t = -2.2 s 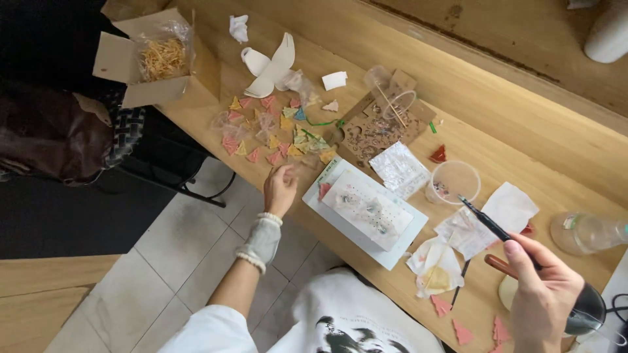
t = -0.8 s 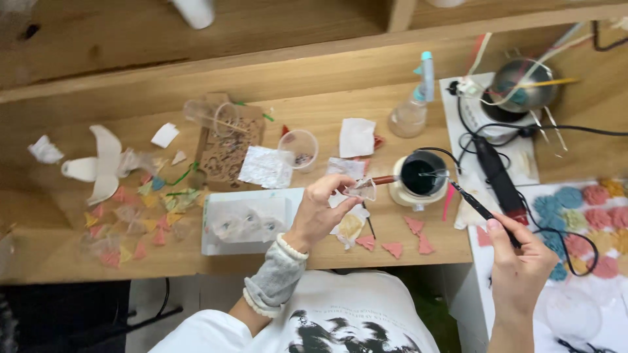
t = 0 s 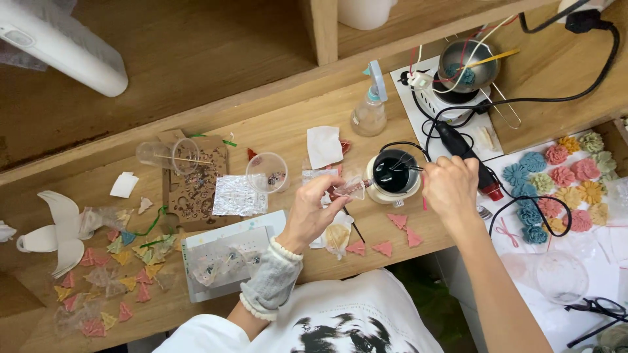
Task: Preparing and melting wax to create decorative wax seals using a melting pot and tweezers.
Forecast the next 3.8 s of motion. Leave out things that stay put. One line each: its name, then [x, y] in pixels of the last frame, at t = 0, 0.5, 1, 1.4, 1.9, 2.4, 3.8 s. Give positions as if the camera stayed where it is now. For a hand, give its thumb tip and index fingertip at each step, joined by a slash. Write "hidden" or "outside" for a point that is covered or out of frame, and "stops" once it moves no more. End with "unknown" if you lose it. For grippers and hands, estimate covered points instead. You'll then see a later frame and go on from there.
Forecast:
black tweezers: [430, 171] [418, 170] [416, 174] [414, 178] [427, 172] [419, 173] [446, 195]
clear triangular mold: [351, 188] [340, 188] [343, 190] [341, 192] [343, 192] [356, 187] [385, 183]
left hand: [349, 198]/[342, 184] [337, 199]/[331, 184] [340, 199]/[334, 184] [338, 202]/[333, 187] [340, 202]/[335, 188] [354, 197]/[348, 183] [377, 194]/[373, 178]
right hand: [426, 174]/[428, 175] [423, 175]/[423, 175] [417, 179]/[420, 181] [419, 179]/[424, 181] [434, 171]/[434, 172] [419, 176]/[425, 178] [452, 203]/[452, 196]

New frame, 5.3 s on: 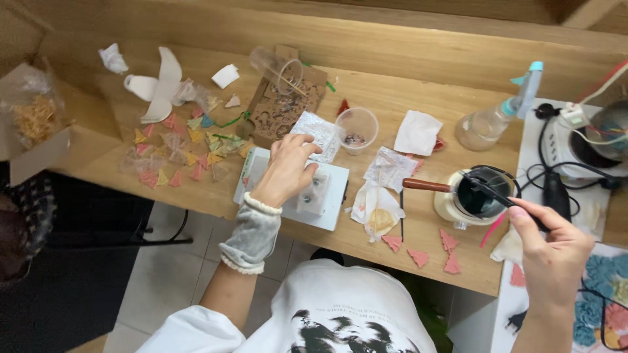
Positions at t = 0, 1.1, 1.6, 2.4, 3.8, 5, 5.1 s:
black tweezers: [510, 204] [564, 254] [556, 249] [554, 258] [518, 215] [433, 146] [481, 158]
small metal wax spoon: hidden [482, 179] [492, 180] [461, 179] [458, 184] hidden hidden
left hand: [314, 168]/[318, 153] [509, 172]/[513, 163] [489, 183]/[482, 175] [466, 164]/[456, 168] [462, 165]/[451, 169] [372, 187]/[374, 182] [400, 171]/[401, 162]
right hand: [513, 212]/[513, 203] [573, 264]/[577, 258] [561, 258]/[565, 250] [561, 269]/[566, 261] [529, 222]/[529, 221] [440, 154]/[440, 148] [493, 169]/[494, 162]

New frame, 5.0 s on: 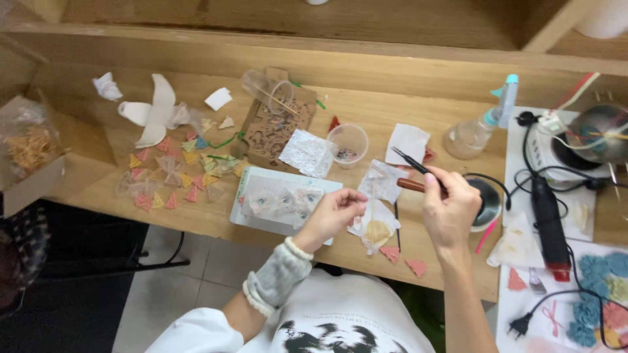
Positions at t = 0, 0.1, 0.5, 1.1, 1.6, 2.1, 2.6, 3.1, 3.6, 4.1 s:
black tweezers: [420, 168] [467, 179] [571, 269] [568, 273] [562, 275] [564, 284] [556, 280] [553, 277] [504, 237] [496, 235]
small metal wax spoon: hidden hidden [456, 184] [467, 198] [464, 195] [462, 199] [469, 199] [451, 199] [457, 194] [458, 196]
left hand: [364, 208]/[366, 202] [390, 192]/[391, 182] [472, 178]/[467, 173] [456, 197]/[473, 197] [471, 196]/[467, 191] [471, 179]/[463, 186] [470, 206]/[461, 199] [455, 178]/[449, 186] [461, 172]/[451, 181] [461, 172]/[452, 182]
right hand: [428, 176]/[427, 170] [480, 190]/[480, 183] [584, 291]/[585, 282] [576, 291]/[582, 283] [572, 296]/[578, 288] [574, 303]/[580, 296] [565, 299]/[571, 290] [563, 296]/[567, 288] [509, 249]/[513, 245] [500, 244]/[503, 240]

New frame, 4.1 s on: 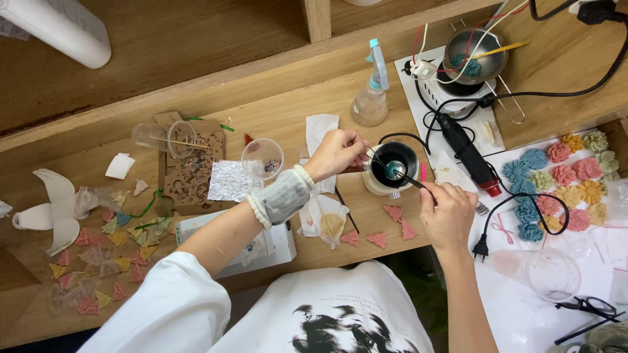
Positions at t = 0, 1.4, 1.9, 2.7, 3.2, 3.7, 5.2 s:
black tweezers: [416, 183] [268, 153] [358, 223] [336, 206] [329, 212] [319, 205] [312, 198]
small metal wax spoon: [378, 160] [361, 172] stops
yellow-stained white tissue: [325, 220] [325, 220] [325, 220] [343, 193] [330, 191] [323, 186] [311, 181]
left hand: [365, 141]/[363, 152] [333, 212]/[324, 201] [300, 240]/[294, 225] [309, 195]/[312, 192] [320, 195]/[324, 197] [309, 190]/[315, 189] [299, 187]/[306, 180]
right hand: [422, 190]/[423, 186] [282, 151]/[282, 146] [373, 225]/[368, 227] [349, 210]/[339, 211] [330, 219]/[325, 217] [331, 218]/[334, 213] [323, 212]/[330, 229]

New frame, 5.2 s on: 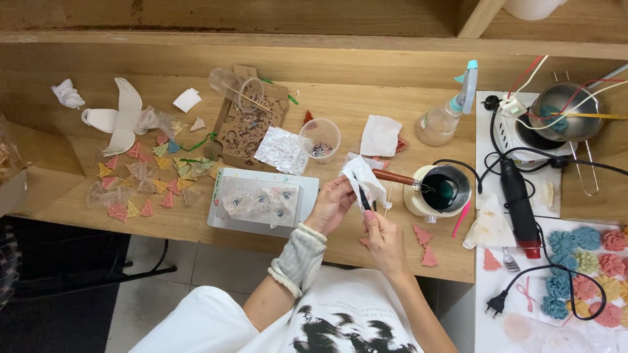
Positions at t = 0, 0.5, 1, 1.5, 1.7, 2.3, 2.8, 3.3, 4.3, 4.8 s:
black tweezers: [363, 196] [369, 193] [364, 195] [375, 225] [370, 223] [349, 218] [349, 218] [349, 218] hidden hidden
clear triangular mold: [286, 195] [286, 195] [286, 195] [286, 195] [286, 195] [286, 195] [286, 195] [286, 195] [344, 201] [347, 198]
yellow-stained white tissue: [364, 180] [372, 175] [368, 173] [371, 196] [352, 199] [384, 197] stops
light blue flat board: [263, 203] [263, 203] [263, 203] [263, 203] [263, 203] [263, 203] [263, 203] [277, 200] [313, 212] [315, 216]
white perforated block: [259, 202] [259, 202] [259, 202] [259, 202] [259, 202] [259, 202] [259, 202] [274, 200] [317, 210] [320, 213]
pink triangular wax piece: [216, 202] [216, 202] [216, 202] [216, 202] [216, 202] [216, 202] [223, 201] [230, 201] [268, 215] hidden
left hand: [350, 182]/[358, 178] [358, 183]/[366, 180] [351, 177]/[358, 175] [350, 196]/[342, 180] [345, 210]/[335, 182] [345, 208]/[338, 176] [376, 174]/[388, 151] [208, 191]/[227, 190] [248, 204]/[263, 200] [329, 161]/[325, 148]
right hand: [367, 213]/[365, 233] [375, 207]/[369, 206] [369, 215]/[373, 206] [375, 229]/[377, 231] [356, 228]/[360, 220] [386, 211]/[390, 208] [413, 238]/[419, 232] [340, 207]/[332, 208] [374, 214]/[363, 217] [406, 233]/[408, 219]

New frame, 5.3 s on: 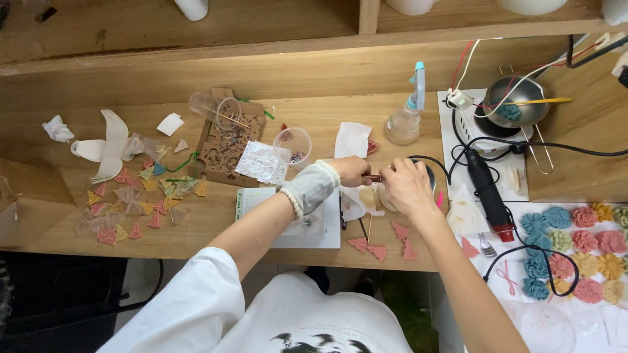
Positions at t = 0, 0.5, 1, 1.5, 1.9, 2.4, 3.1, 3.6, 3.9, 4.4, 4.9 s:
metal melting pot with wooden handle: [417, 179] [404, 174] [333, 170] [259, 180] [260, 187] [258, 184] [262, 191] [268, 192] [270, 189] [267, 184] [248, 171]
small metal wax spoon: [363, 181] [342, 182] [319, 182] [238, 187] [240, 194] [257, 204] [291, 215] [289, 205] [286, 202] [286, 205] [300, 218]
left hand: [371, 186]/[363, 178] [365, 177]/[361, 176] [293, 191]/[292, 193] [228, 193]/[239, 191] [227, 197]/[233, 198] [228, 195]/[233, 201] [230, 199]/[239, 201] [237, 199]/[238, 199] [237, 199]/[243, 195] [238, 193]/[246, 186] [223, 184]/[231, 179]
right hand: [388, 181]/[384, 175] [396, 169]/[387, 164] [330, 196]/[325, 175] [237, 223]/[244, 194] [250, 223]/[258, 205] [276, 210]/[286, 215] [310, 224]/[326, 208] [308, 207]/[314, 203] [315, 199]/[315, 201] [320, 205]/[320, 206] [329, 223]/[330, 221]

